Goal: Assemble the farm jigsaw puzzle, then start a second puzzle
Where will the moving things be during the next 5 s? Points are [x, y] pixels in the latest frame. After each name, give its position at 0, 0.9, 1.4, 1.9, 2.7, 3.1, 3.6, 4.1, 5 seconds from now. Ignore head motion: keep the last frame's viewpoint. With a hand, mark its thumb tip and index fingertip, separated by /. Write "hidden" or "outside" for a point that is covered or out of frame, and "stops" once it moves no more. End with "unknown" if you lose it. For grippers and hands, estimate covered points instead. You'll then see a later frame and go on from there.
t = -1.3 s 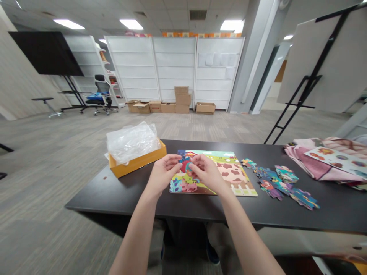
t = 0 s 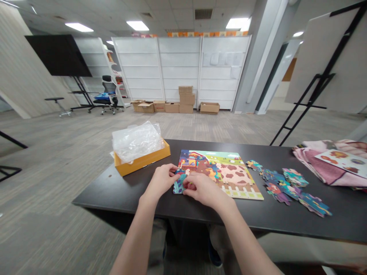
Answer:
purple puzzle piece with red figure: hidden hidden hidden [276, 179] [200, 163] [180, 158] [182, 163] stops
left hand: [179, 176]/[180, 172] [183, 177]/[180, 171] [182, 172]/[178, 169] [178, 169]/[173, 165] [198, 169]/[196, 161] [179, 161]/[177, 154] [178, 165]/[181, 162] [180, 166]/[183, 165] [181, 166]/[184, 163]
right hand: [186, 192]/[184, 190] [184, 190]/[184, 189] [270, 180]/[274, 175] [271, 184]/[271, 182] [204, 169]/[207, 168] [212, 167]/[213, 162] [214, 167]/[214, 162] stops

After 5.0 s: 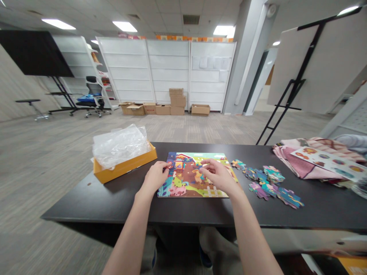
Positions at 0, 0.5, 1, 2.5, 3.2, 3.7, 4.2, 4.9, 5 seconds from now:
dark blue patterned puzzle piece: hidden hidden hidden [192, 166] [191, 168] [196, 175] [195, 176] [192, 170] [190, 171]
left hand: [167, 169]/[172, 166] [167, 169]/[170, 166] [170, 172]/[170, 168] [177, 185]/[177, 176] [179, 184]/[177, 176] [174, 176]/[177, 172] [171, 175]/[176, 174] [176, 181]/[176, 174] [175, 182]/[175, 174]
right hand: [200, 169]/[200, 165] [199, 173]/[198, 170] [192, 181]/[192, 173] [189, 169]/[190, 166] [192, 183]/[190, 172] [194, 182]/[191, 180] [190, 180]/[187, 180] [189, 175]/[188, 172] [188, 176]/[186, 174]

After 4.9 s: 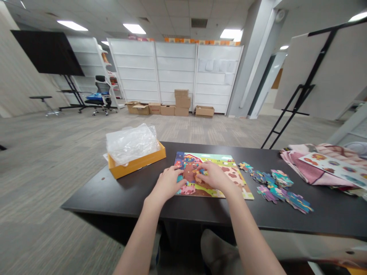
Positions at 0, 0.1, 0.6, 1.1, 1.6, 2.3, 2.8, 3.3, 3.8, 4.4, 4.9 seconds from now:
dark blue patterned puzzle piece: [200, 170] [199, 171] [191, 160] [191, 161] [186, 166] [184, 166] [184, 167] [184, 166] [194, 159] stops
left hand: [184, 180]/[184, 173] [184, 181]/[184, 173] [185, 180]/[187, 174] [181, 180]/[184, 173] [182, 181]/[184, 177] [183, 180]/[185, 179] [180, 179]/[184, 181] [183, 181]/[186, 176] stops
right hand: [198, 174]/[196, 172] [196, 176]/[194, 174] [195, 162]/[191, 164] [195, 161]/[193, 158] [190, 171]/[187, 170] [189, 169]/[185, 172] [192, 168]/[187, 169] [190, 173]/[185, 175] [199, 159]/[196, 160] [198, 160]/[197, 161] [197, 160]/[196, 155]

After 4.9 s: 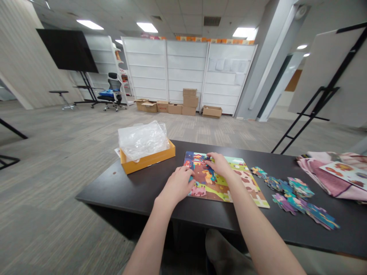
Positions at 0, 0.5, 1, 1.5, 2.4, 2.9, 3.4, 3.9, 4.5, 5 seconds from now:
dark blue patterned puzzle piece: [204, 160] [197, 161] [195, 162] [197, 162] [198, 166] stops
right hand: [206, 161]/[206, 156] [200, 162]/[197, 161] [200, 162]/[195, 163] [206, 160]/[197, 159] [301, 189]/[302, 188] [275, 186]/[277, 182] [267, 183]/[272, 179] [268, 180]/[270, 177] [264, 180]/[269, 175] [262, 180]/[268, 175]

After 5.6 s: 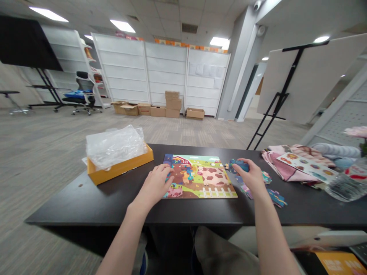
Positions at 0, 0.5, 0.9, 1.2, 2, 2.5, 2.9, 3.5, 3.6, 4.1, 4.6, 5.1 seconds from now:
blue puzzle piece with yellow figure: [240, 166] [195, 173] [189, 177] [188, 177] [189, 176] [196, 185] [204, 180] [203, 177] [202, 178] [199, 183] [174, 166] [193, 187]
blue puzzle piece: hidden hidden [201, 172] [206, 169] [213, 167] [243, 179] hidden hidden hidden hidden hidden [240, 179]
blue and teal puzzle piece: hidden hidden hidden hidden hidden hidden [212, 181] [216, 172] [213, 175] [227, 177] [226, 180] [231, 180]
left hand: [172, 176]/[175, 174] [195, 179]/[192, 165] [194, 177]/[187, 174] [193, 182]/[190, 170] [194, 177]/[188, 173] [204, 186]/[200, 182] [211, 182]/[208, 178] [213, 181]/[205, 177] [213, 181]/[205, 179] [207, 191]/[203, 179] [176, 167]/[172, 165] [194, 186]/[193, 186]
right hand: [233, 164]/[237, 161] [192, 170]/[194, 169] [194, 171]/[194, 174] [201, 167]/[202, 170] [207, 164]/[208, 167] [241, 176]/[243, 175] [215, 173]/[215, 174] [220, 169]/[219, 168] [215, 172]/[215, 172] [229, 171]/[226, 171] [230, 174]/[228, 175] [194, 186]/[194, 183]

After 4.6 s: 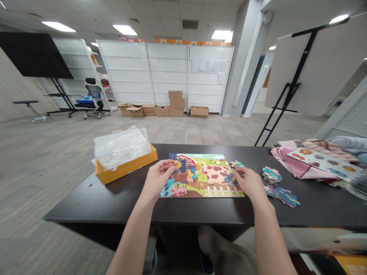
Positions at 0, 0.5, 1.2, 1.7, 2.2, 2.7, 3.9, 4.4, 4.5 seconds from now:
blue puzzle piece with yellow figure: [177, 165] [197, 186] [198, 176] [198, 177] [199, 177] [205, 179] [198, 159] [193, 160] [193, 160]
left hand: [179, 166]/[175, 164] [198, 185]/[197, 185] [194, 178]/[193, 174] [196, 180]/[195, 175] [200, 187]/[200, 172] [211, 189]/[208, 171] [183, 180]/[186, 177] [183, 183]/[183, 177] [183, 183]/[183, 177]
right hand: [236, 172]/[234, 173] [198, 185]/[198, 182] [203, 179]/[205, 176] [203, 179]/[202, 174] [203, 171]/[204, 170] [207, 167]/[209, 166] [199, 156]/[202, 153] [194, 156]/[195, 154] [196, 155]/[196, 154]

